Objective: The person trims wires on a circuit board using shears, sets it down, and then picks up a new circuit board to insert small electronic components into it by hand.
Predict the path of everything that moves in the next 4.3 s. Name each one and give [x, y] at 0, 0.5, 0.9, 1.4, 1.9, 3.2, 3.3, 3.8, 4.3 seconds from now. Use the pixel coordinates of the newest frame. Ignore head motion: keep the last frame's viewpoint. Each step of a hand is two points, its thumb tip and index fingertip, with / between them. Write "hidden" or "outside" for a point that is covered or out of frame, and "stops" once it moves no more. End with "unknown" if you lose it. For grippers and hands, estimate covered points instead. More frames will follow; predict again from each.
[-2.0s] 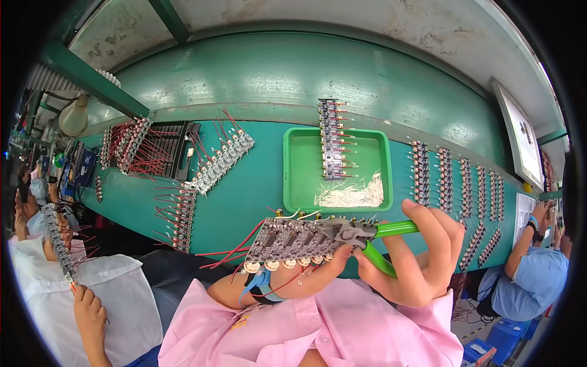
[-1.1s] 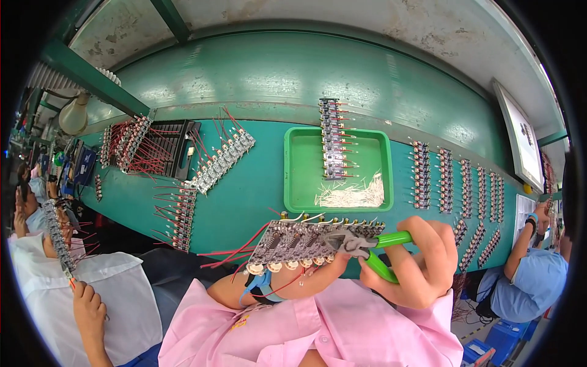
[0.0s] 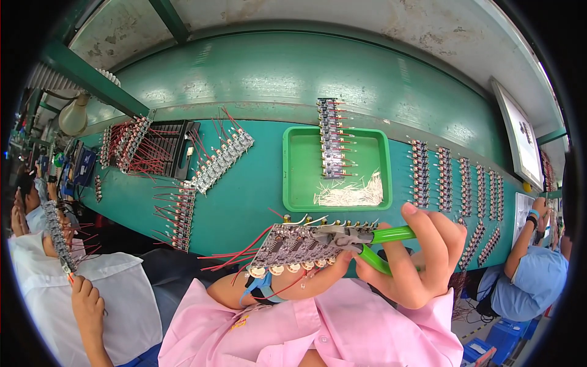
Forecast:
green-handled shears: [364, 243] [373, 244] [375, 243] [377, 245] [369, 242] [369, 232] [369, 232] [369, 237] [362, 239]
left hand: [343, 263]/[357, 242] [351, 264]/[363, 242] [350, 266]/[364, 244] [351, 260]/[366, 242] [350, 256]/[363, 234] [350, 250]/[363, 232] [350, 251]/[363, 232] [348, 256]/[356, 241] [347, 257]/[358, 241]
right hand: [364, 247]/[392, 229] [375, 246]/[403, 231] [383, 251]/[405, 231] [379, 247]/[407, 226] [377, 243]/[399, 231] [372, 237]/[396, 225] [368, 239]/[395, 223] [365, 246]/[396, 230] [366, 251]/[390, 233]

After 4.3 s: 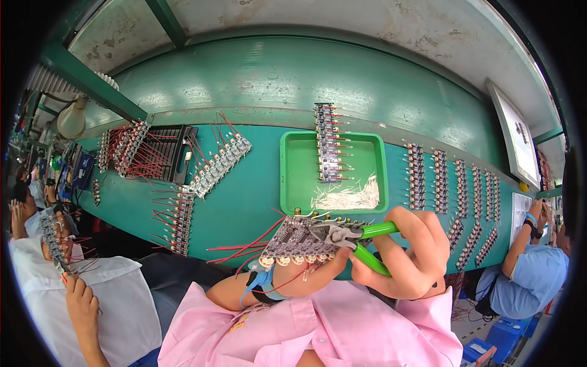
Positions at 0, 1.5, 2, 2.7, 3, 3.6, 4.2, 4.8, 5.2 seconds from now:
circuit board strip with long red wires: [304, 239] [313, 245] [317, 243] [308, 238] [310, 238] [314, 242] [312, 240] [315, 243] [313, 246]
right hand: [361, 251]/[383, 233] [365, 247]/[388, 234] [369, 253]/[389, 240] [363, 243]/[388, 227] [363, 242]/[391, 225] [365, 249]/[392, 234] [367, 240]/[393, 230] [364, 248]/[393, 232] [365, 252]/[394, 238]

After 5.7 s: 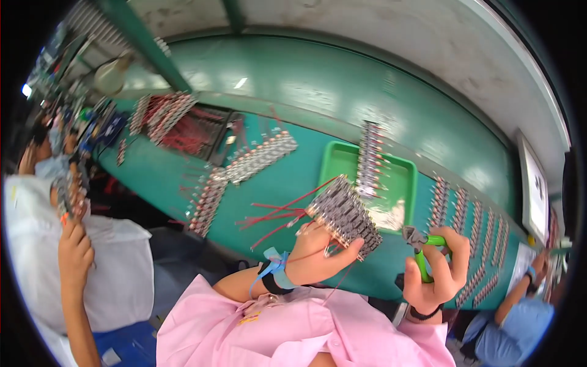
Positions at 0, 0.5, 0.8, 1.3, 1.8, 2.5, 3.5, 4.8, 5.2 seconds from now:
circuit board strip with long red wires: [343, 216] [157, 171] [143, 168] [148, 162] [151, 170] stops
green-handled shears: [423, 246] [374, 260] [365, 266] [369, 273] [376, 279] [373, 275] [358, 255] stops
circuit board strip with short red leads: [370, 159] [370, 159] [370, 159] [370, 159] [370, 159] [370, 159] [369, 145] [347, 177] [345, 190]
left hand: [355, 244]/[351, 235] [135, 217]/[129, 214] [114, 204]/[112, 199] [134, 189]/[129, 184] [204, 214]/[197, 209] [347, 215]/[350, 199] [400, 140]/[395, 127] [374, 128]/[373, 120] [373, 136]/[372, 131]
right hand: [400, 264]/[418, 252] [337, 304]/[344, 302] [334, 310]/[339, 307] [353, 302]/[358, 297] [394, 271]/[384, 277] [390, 273]/[389, 261] [410, 189]/[410, 184] [407, 171]/[407, 163] [391, 177]/[390, 173]

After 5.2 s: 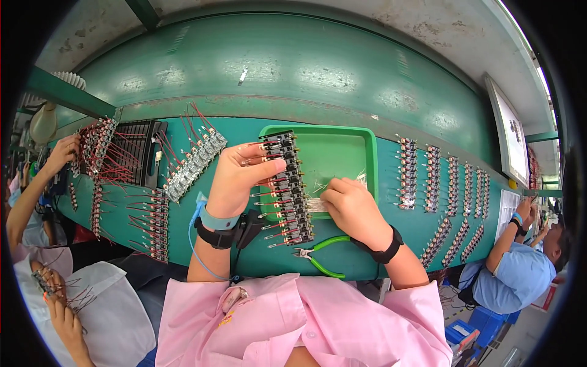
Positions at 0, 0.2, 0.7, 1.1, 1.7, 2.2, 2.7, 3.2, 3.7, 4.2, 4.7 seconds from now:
circuit board strip with short red leads: [288, 188] [290, 196] [298, 215] [298, 215] [300, 215] [299, 215] [301, 217] [298, 218] [281, 203] [290, 209] [294, 213]
green plastic tray: [318, 172] [318, 172] [318, 172] [318, 172] [318, 172] [318, 172] [318, 172] [318, 172] [310, 165] [302, 163] [302, 163]
small bunch of short white wires: hidden hidden [320, 186] [322, 176] [319, 174] [316, 173] [321, 170] [317, 179] [313, 187] [310, 193] [323, 190]
left hand: [279, 162]/[279, 151] [280, 171]/[278, 165] [295, 193]/[298, 182] [296, 187]/[298, 178] [296, 188]/[299, 174] [295, 188]/[299, 171] [298, 189]/[303, 173] [290, 190]/[293, 181] [264, 181]/[267, 172] [282, 184]/[285, 173] [291, 185]/[292, 179]
right hand: [330, 202]/[328, 197] [328, 201]/[328, 198] [324, 190]/[324, 187] [327, 179]/[329, 177] [326, 178]/[328, 175] [324, 176]/[324, 172] [327, 172]/[327, 167] [359, 166]/[361, 150] [354, 185]/[356, 167] [316, 195]/[315, 193] [322, 189]/[321, 186]

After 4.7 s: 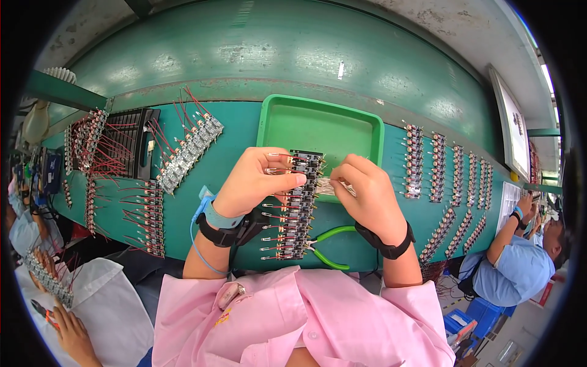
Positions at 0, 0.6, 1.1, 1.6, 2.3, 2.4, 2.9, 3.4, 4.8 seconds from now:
small bunch of short white wires: [341, 183] [334, 178] [335, 173] [331, 173] [329, 173] [330, 173] [332, 178] [334, 168] [329, 179]
right hand: [339, 181]/[340, 178] [336, 176]/[336, 174] [341, 174]/[341, 169] [337, 172]/[337, 168] [333, 174]/[335, 172] [334, 174]/[335, 171] [333, 175]/[332, 172] [329, 176]/[329, 174] [329, 180]/[332, 180]

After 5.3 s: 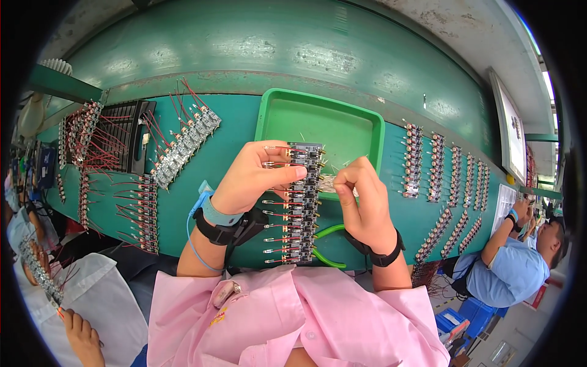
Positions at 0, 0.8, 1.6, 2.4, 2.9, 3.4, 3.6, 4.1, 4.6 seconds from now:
circuit board strip with short red leads: [302, 203] [302, 201] [306, 200] [305, 201] [306, 200] [315, 200] [315, 201] [312, 202] [313, 210]
small bunch of short white wires: [341, 176] [341, 172] [344, 170] [344, 169] [348, 170] [357, 169] [356, 171] stops
left hand: [304, 172]/[308, 157] [304, 170]/[310, 156] [307, 167]/[312, 156] [305, 170]/[309, 159] [307, 168]/[310, 155] [315, 169]/[319, 154] unknown

